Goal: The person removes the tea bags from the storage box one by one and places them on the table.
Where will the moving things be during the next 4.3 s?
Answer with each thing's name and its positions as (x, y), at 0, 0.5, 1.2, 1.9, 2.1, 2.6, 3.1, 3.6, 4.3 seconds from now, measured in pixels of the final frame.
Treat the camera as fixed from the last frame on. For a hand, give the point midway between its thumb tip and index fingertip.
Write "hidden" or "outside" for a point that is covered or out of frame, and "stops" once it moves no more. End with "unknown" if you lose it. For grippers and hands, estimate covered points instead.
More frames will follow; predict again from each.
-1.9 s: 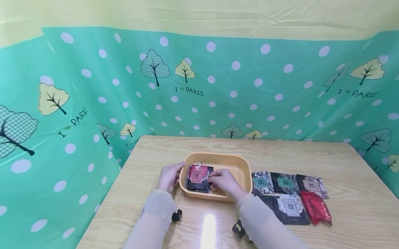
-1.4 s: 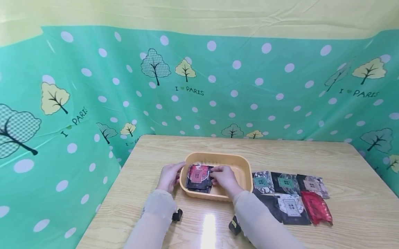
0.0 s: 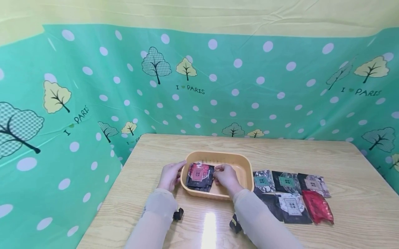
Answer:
black tea bag with barcode: hidden hidden hidden (207, 170) (207, 172) (215, 169) (224, 166) (236, 168) (250, 178)
right hand: (212, 173) (210, 174) (205, 174) (207, 172) (209, 171) (220, 167) (233, 165) (246, 169) (262, 181)

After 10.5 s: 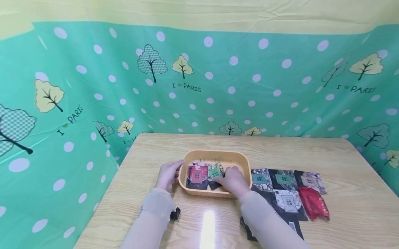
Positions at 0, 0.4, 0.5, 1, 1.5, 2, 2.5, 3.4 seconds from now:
green-label tea bag: (216, 175) (215, 175) (216, 175) (214, 175) (216, 171) (225, 166) (239, 165) (280, 193)
right hand: (218, 180) (218, 180) (219, 180) (219, 178) (221, 172) (230, 169) (248, 169) (289, 199)

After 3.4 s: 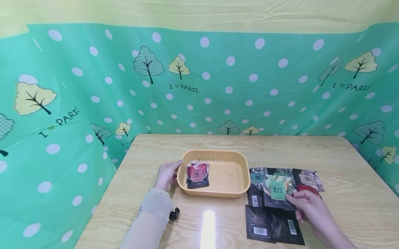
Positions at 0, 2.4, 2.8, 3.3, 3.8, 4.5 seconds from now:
green-label tea bag: (279, 192) (299, 226) stops
right hand: (287, 198) (309, 233) (296, 215) (271, 200) (241, 185) (221, 175)

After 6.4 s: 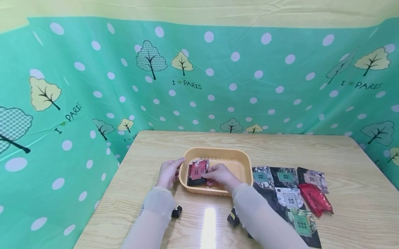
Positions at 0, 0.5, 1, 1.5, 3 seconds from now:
red-label black tea bag: (198, 173) (201, 172) (205, 171) (211, 165) (252, 168)
right hand: (201, 178) (204, 179) (209, 175) (215, 167) (262, 173)

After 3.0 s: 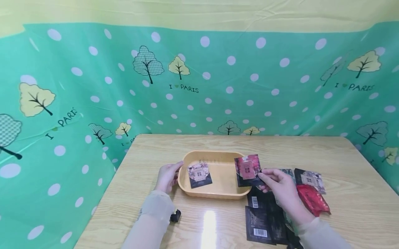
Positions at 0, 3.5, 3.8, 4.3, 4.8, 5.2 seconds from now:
red-label black tea bag: (249, 170) (313, 227) stops

